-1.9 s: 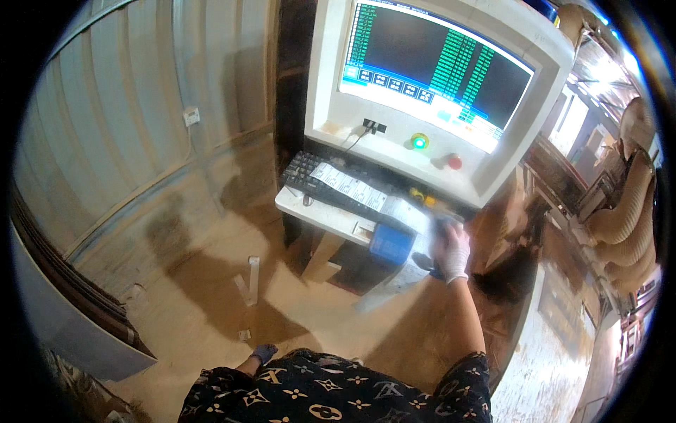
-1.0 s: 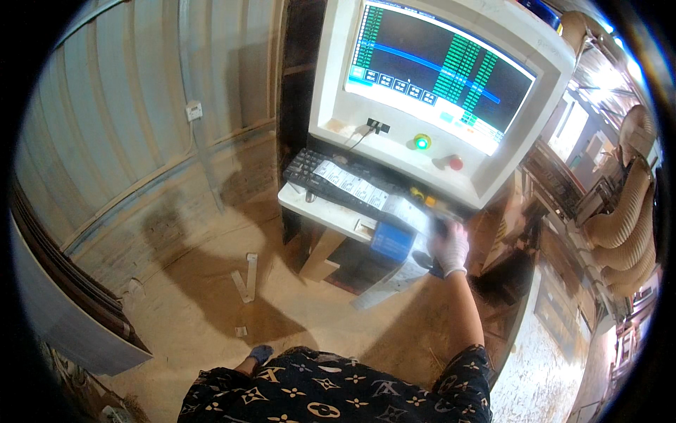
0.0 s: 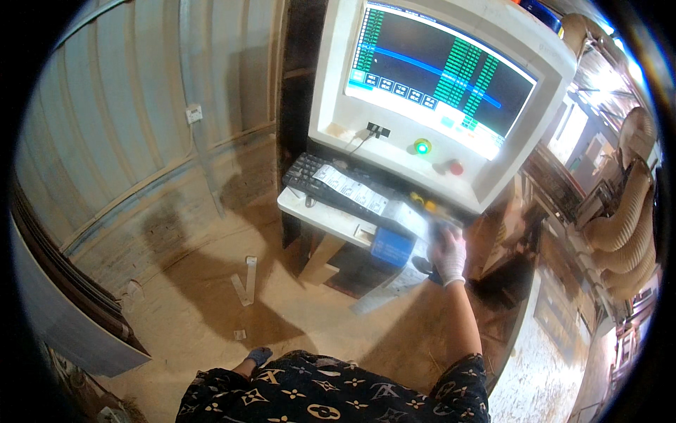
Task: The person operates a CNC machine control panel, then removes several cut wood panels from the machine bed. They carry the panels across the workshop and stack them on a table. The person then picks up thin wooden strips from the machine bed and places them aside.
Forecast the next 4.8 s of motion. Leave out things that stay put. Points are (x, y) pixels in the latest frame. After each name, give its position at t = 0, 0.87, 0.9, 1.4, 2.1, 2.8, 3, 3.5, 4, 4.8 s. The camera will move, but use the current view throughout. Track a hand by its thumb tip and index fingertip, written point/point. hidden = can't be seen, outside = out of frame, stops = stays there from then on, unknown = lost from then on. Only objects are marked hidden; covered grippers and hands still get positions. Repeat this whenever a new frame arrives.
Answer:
left hand: (273, 352)/(271, 351) (274, 352)/(273, 353) (273, 352)/(273, 353) (273, 353)/(271, 353) (274, 352)/(271, 352) (289, 349)/(286, 347) (312, 348)/(309, 343) (419, 334)/(412, 333) (465, 282)/(461, 283) (549, 249)/(549, 246)
right hand: (440, 244)/(444, 229) (439, 244)/(444, 229) (440, 244)/(444, 230) (442, 245)/(445, 231) (442, 244)/(445, 231) (469, 264)/(479, 249) (482, 307)/(491, 298) (486, 341)/(489, 336) (516, 311)/(520, 313) (528, 325)/(529, 330)

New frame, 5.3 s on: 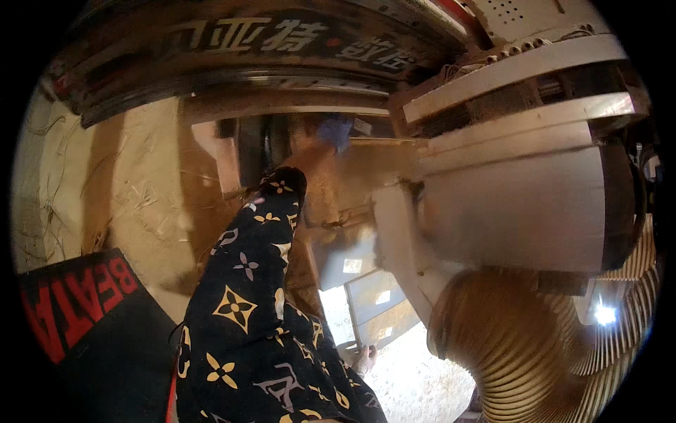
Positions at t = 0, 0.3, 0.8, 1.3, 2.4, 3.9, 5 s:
short narrow gray panel: (372, 127) (369, 131) (358, 180) (268, 174) (285, 150) (335, 130) (388, 230)
long gray labeled panel: (393, 323) (393, 323) (393, 323) (393, 323) (393, 323) (414, 323) (420, 313)
left hand: (345, 137)/(348, 118) (349, 146)/(350, 122) (342, 192)/(341, 160) (230, 208)/(229, 183) (270, 165)/(271, 158) (333, 138)/(334, 117) (354, 236)/(351, 210)

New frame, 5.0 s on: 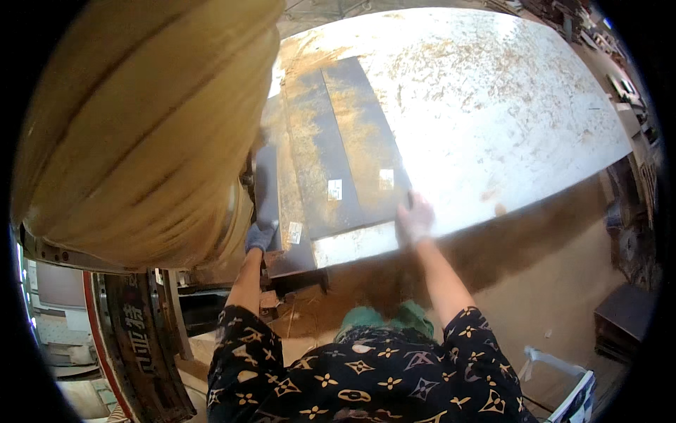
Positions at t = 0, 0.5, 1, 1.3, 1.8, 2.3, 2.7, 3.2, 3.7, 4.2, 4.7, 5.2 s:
short narrow gray panel: (266, 192) (321, 217) (328, 218) (331, 222) (325, 230) (287, 240) (354, 255) (355, 261) (287, 263) (273, 265) (345, 237) (401, 254)
long gray labeled panel: (367, 135) (432, 163) (453, 155) (440, 172) (400, 173) (448, 156) (429, 189) (423, 190) (410, 222) (359, 213) (320, 193) (345, 200)
long gray labeled panel: (322, 150) (322, 150) (322, 150) (322, 150) (367, 181) (438, 172) (393, 201) (395, 204) (375, 235) (325, 233) hidden hidden
long gray labeled panel: (287, 180) (334, 197) (341, 202) (344, 202) (337, 207) (295, 198) (324, 212) (325, 224) (325, 224) (325, 224) (296, 232) (396, 199)
left hand: (277, 225)/(260, 224) (329, 257)/(310, 243) (327, 268)/(317, 268) (323, 273)/(317, 275) (320, 280)/(318, 272) (270, 280)/(252, 259) (307, 284)/(308, 274) (335, 299)/(316, 270) (301, 311)/(278, 290) (292, 313)/(270, 295) (335, 297)/(315, 270) (335, 271)/(346, 270)
right hand: (400, 207)/(412, 191) (466, 236)/(472, 233) (500, 218)/(501, 215) (474, 242)/(469, 235) (430, 248)/(428, 242) (515, 237)/(530, 208) (479, 258)/(484, 245) (454, 259)/(451, 252) (435, 288)/(436, 268) (379, 278)/(385, 251) (334, 274)/(342, 258) (398, 281)/(399, 262)

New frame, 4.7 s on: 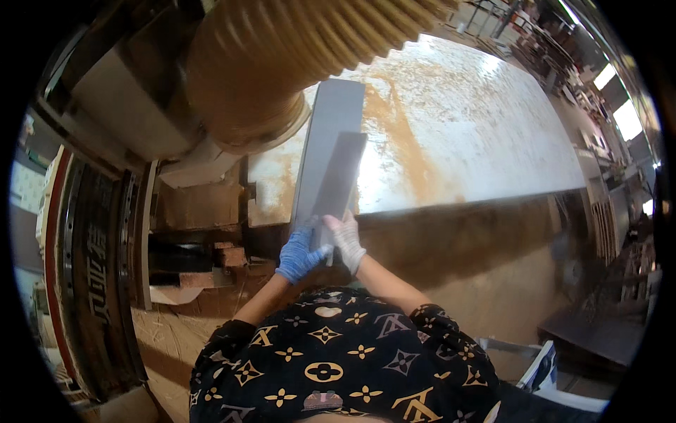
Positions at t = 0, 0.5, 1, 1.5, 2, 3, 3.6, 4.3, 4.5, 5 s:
short narrow gray panel: (340, 188) (385, 211) (457, 222) (525, 202) (575, 262) (595, 194) (585, 156) (568, 120) (562, 107) (536, 70)
long gray labeled panel: (325, 148) (345, 167) (431, 176) (512, 162) (554, 165) (558, 141) (563, 145) (545, 102) (537, 93) (521, 89)
long gray labeled panel: hidden hidden hidden (476, 160) (508, 154) (541, 149) (557, 155) (541, 115) (533, 103) (520, 96)
long gray labeled panel: (301, 174) (385, 166) (445, 163) (483, 162) (516, 156) (551, 149) (565, 153) (549, 115) (540, 104) (524, 97)
left hand: (321, 245)/(305, 218) (317, 227)/(323, 232) (415, 220)/(415, 222) (492, 193)/(489, 198) (538, 166)/(537, 171) (551, 145)/(547, 146) (558, 152)/(554, 153) (538, 104)/(534, 105) (530, 93)/(525, 93) (519, 94)/(516, 101)
right hand: (327, 218)/(333, 208) (382, 232)/(381, 219) (471, 239)/(464, 226) (532, 216)/(527, 209) (573, 270)/(572, 269) (598, 200)/(595, 198) (589, 160)/(586, 160) (571, 123)/(568, 123) (564, 108)/(561, 108) (538, 72)/(536, 73)

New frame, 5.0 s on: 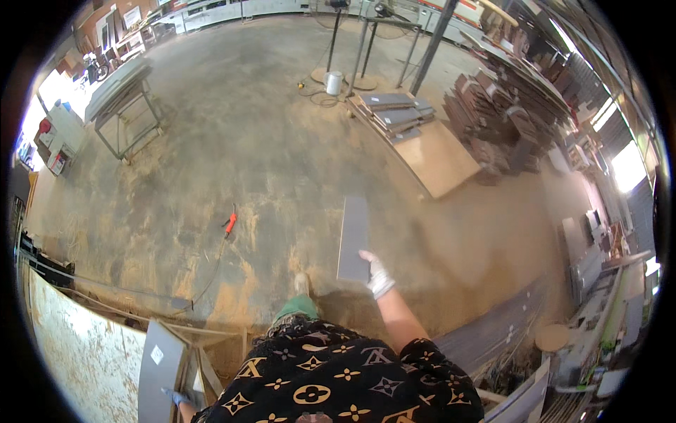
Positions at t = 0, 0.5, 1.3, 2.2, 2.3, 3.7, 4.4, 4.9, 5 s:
short narrow gray panel: (354, 239) (373, 194) (380, 117) hidden hidden hidden hidden hidden hidden
long gray labeled panel: (158, 381) hidden hidden (125, 362) (125, 362) (125, 362) (129, 273) (150, 157) (157, 141)
long gray labeled panel: (184, 381) hidden hidden hidden hidden hidden hidden (147, 152) (155, 139)
long gray labeled panel: (196, 383) hidden hidden hidden hidden hidden hidden (146, 151) (154, 137)
left hand: (165, 383)/(176, 386) (183, 212)/(185, 218) (282, 151)/(277, 154) (335, 164)/(334, 174) (335, 166)/(335, 176) (255, 313)/(255, 308) (141, 328)/(141, 313) (125, 219)/(130, 204) (130, 202)/(137, 188)
right hand: (361, 253)/(355, 252) (378, 195)/(374, 199) (382, 119)/(380, 121) (346, 112)/(346, 114) (344, 112)/(344, 115) (143, 303)/(156, 304) (145, 201)/(149, 208) (195, 104)/(195, 103) (204, 95)/(203, 92)

